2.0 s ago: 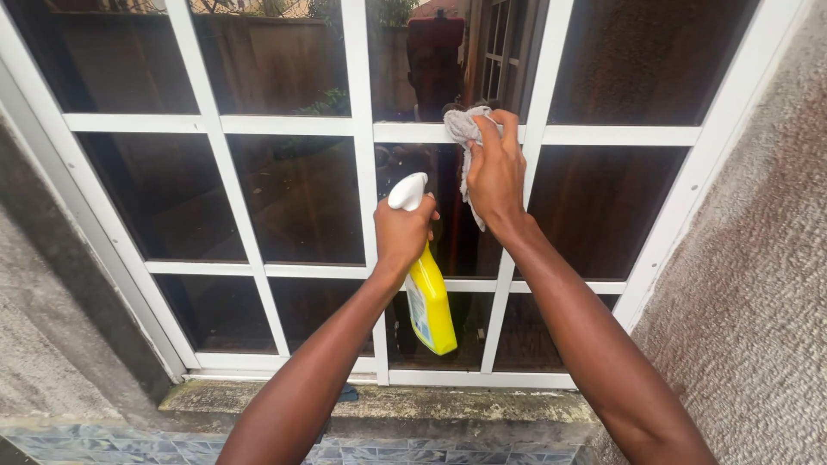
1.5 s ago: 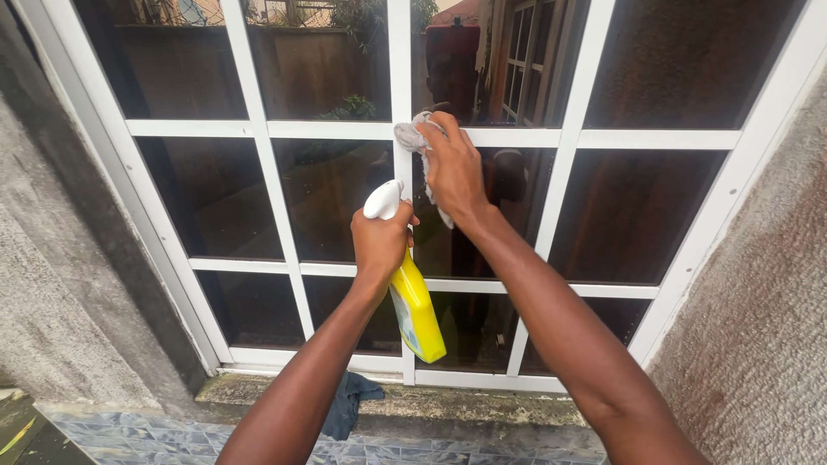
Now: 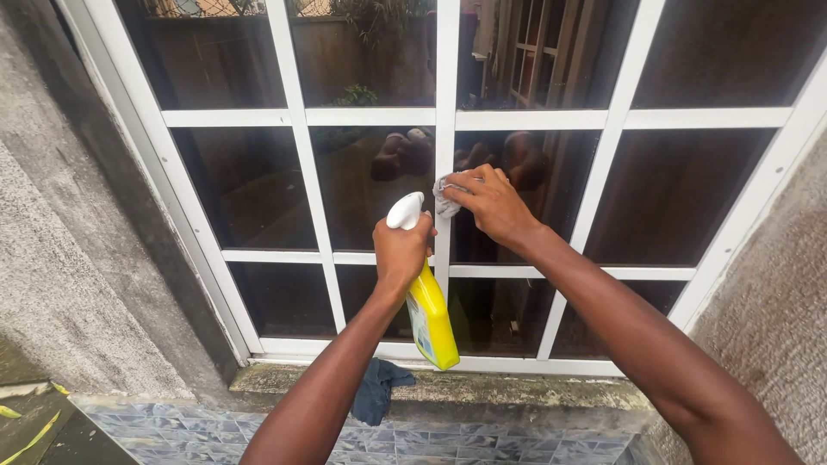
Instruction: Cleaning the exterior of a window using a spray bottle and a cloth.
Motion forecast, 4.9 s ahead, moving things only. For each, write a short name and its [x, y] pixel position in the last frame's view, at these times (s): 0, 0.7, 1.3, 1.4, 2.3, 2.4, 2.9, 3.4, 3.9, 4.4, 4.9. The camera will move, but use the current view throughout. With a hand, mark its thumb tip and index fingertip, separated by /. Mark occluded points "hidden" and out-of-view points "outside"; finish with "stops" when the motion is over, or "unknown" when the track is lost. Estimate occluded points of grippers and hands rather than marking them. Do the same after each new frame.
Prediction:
yellow spray bottle: [426, 297] [434, 302] [452, 302] [453, 298] [496, 285] [491, 284] [471, 275] [464, 280] [463, 287] [456, 284] [449, 280]
light grey cloth: [448, 196] [579, 155] [482, 157] [486, 166] [584, 195] [580, 212] [590, 178] [506, 170] [519, 223] [505, 178] [506, 199]
left hand: [428, 215]/[432, 227] [442, 223]/[444, 228] [453, 222]/[454, 225] [454, 220]/[455, 228] [499, 206]/[499, 214] [496, 205]/[496, 213] [486, 203]/[486, 210] [474, 212]/[457, 187] [479, 221]/[460, 187] [472, 216]/[472, 219] [465, 217]/[461, 190]
right hand: [477, 204]/[447, 191] [579, 161]/[596, 137] [487, 182]/[477, 150] [498, 183]/[482, 163] [577, 206]/[597, 172] [575, 223]/[594, 192] [584, 179]/[608, 165] [524, 194]/[502, 162] [539, 237]/[514, 230] [523, 201]/[496, 170] [521, 220]/[492, 195]

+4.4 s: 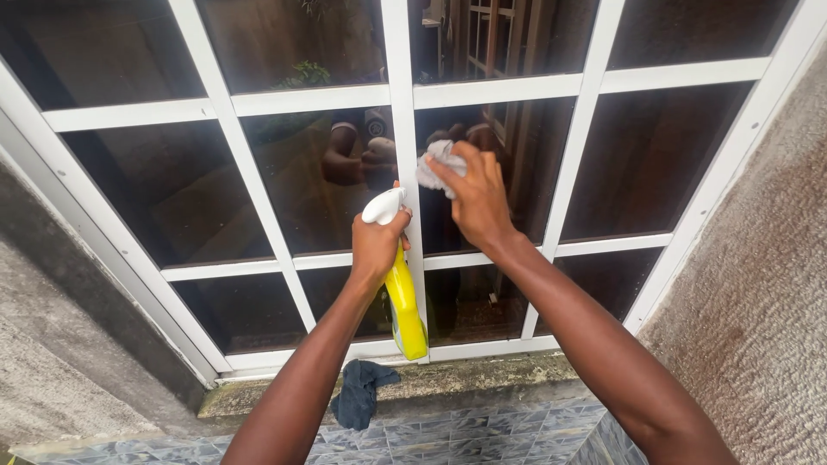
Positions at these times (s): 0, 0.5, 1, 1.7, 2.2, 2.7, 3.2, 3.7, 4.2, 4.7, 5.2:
yellow spray bottle: [401, 287] [392, 284] [387, 297] [390, 311] [416, 320] [428, 315] [422, 318] [424, 325] [424, 335] [427, 329] [422, 321]
light grey cloth: [439, 165] [443, 188] [420, 199] [433, 264] [475, 221] [460, 150] [441, 161] [442, 241] [453, 246] [524, 236] [546, 187]
left hand: [409, 211]/[410, 213] [400, 214]/[395, 182] [393, 223]/[393, 211] [396, 236]/[387, 212] [428, 244]/[422, 230] [432, 241]/[427, 232] [421, 245]/[418, 233] [416, 257]/[413, 248] [418, 265]/[416, 254] [423, 257]/[407, 241] [415, 252]/[379, 225]
right hand: [462, 188]/[428, 159] [462, 209]/[427, 187] [446, 219]/[410, 192] [460, 268]/[424, 265] [481, 213]/[467, 184] [467, 145]/[484, 124] [442, 187]/[436, 158] [445, 261]/[436, 247] [464, 267]/[451, 257] [535, 256]/[523, 250] [549, 208]/[543, 202]

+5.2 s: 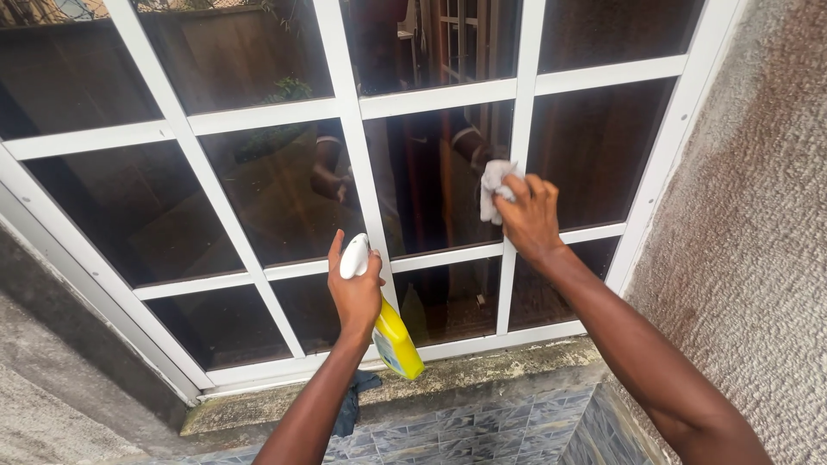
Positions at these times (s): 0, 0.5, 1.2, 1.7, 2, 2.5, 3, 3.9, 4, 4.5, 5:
yellow spray bottle: [386, 320] [387, 307] [389, 303] [389, 307] [393, 304] [391, 302] [393, 302] [395, 300] [395, 301] [396, 301] [401, 303]
light grey cloth: [498, 186] [498, 146] [494, 167] [499, 119] [452, 130] [435, 156] [467, 151] [477, 188] [476, 194] [451, 231] [507, 185]
left hand: [376, 254]/[342, 230] [381, 242]/[346, 214] [391, 237]/[370, 208] [394, 238]/[376, 215] [393, 234]/[392, 236] [387, 235]/[368, 210] [391, 233]/[377, 216] [391, 232]/[370, 206] [393, 233]/[372, 206] [395, 237]/[374, 207] [401, 238]/[383, 209]
right hand: [503, 206]/[496, 201] [494, 169]/[497, 144] [492, 171]/[509, 171] [496, 126]/[516, 115] [453, 142]/[464, 120] [450, 176]/[442, 170] [469, 168]/[487, 143] [479, 207]/[490, 184] [471, 208]/[491, 196] [465, 243]/[448, 224] [520, 200]/[521, 170]

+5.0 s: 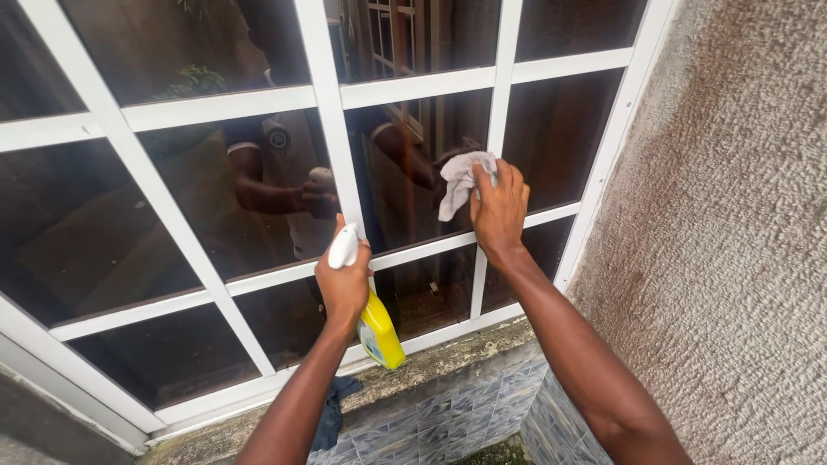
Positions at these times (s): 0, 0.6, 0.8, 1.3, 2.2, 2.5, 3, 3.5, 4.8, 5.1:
yellow spray bottle: [372, 310] [378, 335] [389, 332] [391, 333] [383, 341] [371, 353] [376, 353] [382, 366] [369, 342] [364, 332]
light grey cloth: [463, 178] [458, 223] [433, 233] [497, 157] [465, 229] [438, 246] [380, 267] [417, 259] [369, 258] [355, 250]
left hand: [364, 243]/[340, 214] [377, 266]/[360, 243] [383, 263]/[359, 238] [375, 268]/[346, 246] [372, 272]/[343, 247] [365, 281]/[342, 256] [366, 282]/[359, 271] [374, 299]/[352, 276] [366, 290]/[366, 297] [352, 287]/[351, 282]
right hand: [475, 192]/[474, 163] [462, 232]/[472, 217] [440, 243]/[448, 227] [509, 169]/[521, 143] [474, 238]/[474, 224] [447, 252]/[453, 243] [386, 282]/[385, 265] [428, 274]/[422, 258] [379, 257]/[371, 245] [365, 250]/[353, 243]

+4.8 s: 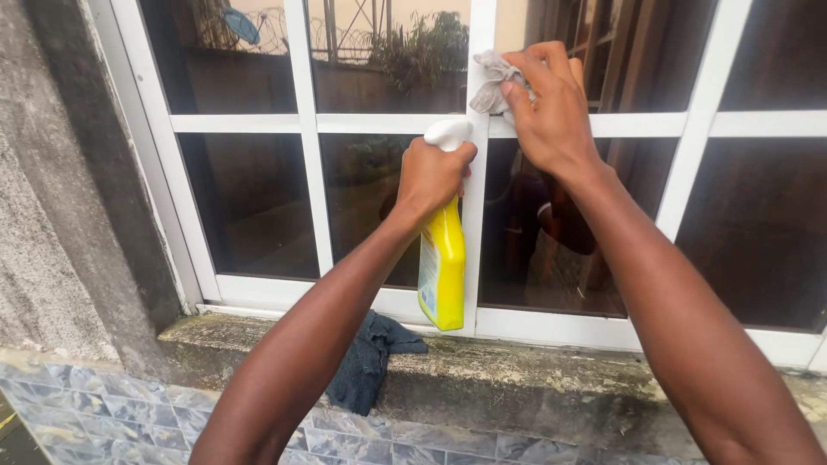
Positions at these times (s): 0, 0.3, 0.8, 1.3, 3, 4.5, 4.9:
yellow spray bottle: [442, 238] [441, 228] [434, 215] [432, 222] [430, 230] [443, 208] [469, 149]
light grey cloth: [492, 85] [476, 81] [458, 55] [468, 56] [455, 53] [469, 222] [521, 142]
left hand: [469, 147]/[464, 169] [452, 138]/[452, 143] [453, 128]/[453, 137] [449, 135]/[451, 149] [451, 145]/[449, 163] [481, 122]/[468, 137] [512, 54]/[489, 59]
right hand: [507, 86]/[503, 60] [489, 89]/[477, 65] [474, 58]/[459, 33] [490, 61]/[489, 53] [466, 52]/[465, 44] [485, 214]/[470, 199] [528, 155]/[534, 141]

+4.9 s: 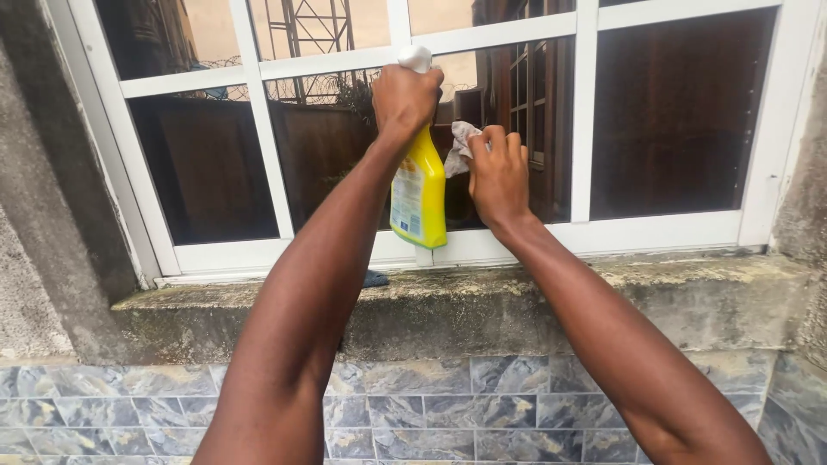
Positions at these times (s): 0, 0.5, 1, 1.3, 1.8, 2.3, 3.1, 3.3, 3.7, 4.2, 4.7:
yellow spray bottle: [419, 163] [459, 146] [501, 157] [537, 145] [491, 192] [479, 210] [423, 212] [420, 215] [426, 218] [423, 219] [416, 219]
light grey cloth: [461, 146] [490, 141] [540, 151] [571, 159] [555, 169] [551, 172] [526, 82] [482, 129] [560, 58] [470, 47] [476, 61]
left hand: [436, 72]/[420, 84] [498, 60]/[479, 70] [549, 75]/[527, 77] [588, 60]/[563, 62] [544, 115]/[520, 114] [529, 133]/[508, 135] [446, 127]/[441, 145] [442, 130]/[440, 148] [436, 131]/[434, 150] [430, 136]/[430, 151] [420, 137]/[422, 152]
right hand: [471, 156]/[472, 142] [491, 167]/[486, 141] [550, 178]/[546, 156] [575, 186]/[572, 164] [560, 177]/[571, 167] [550, 180]/[569, 176] [516, 99]/[538, 74] [496, 151]/[487, 120] [550, 84]/[571, 53] [478, 80]/[484, 34] [494, 89]/[476, 53]

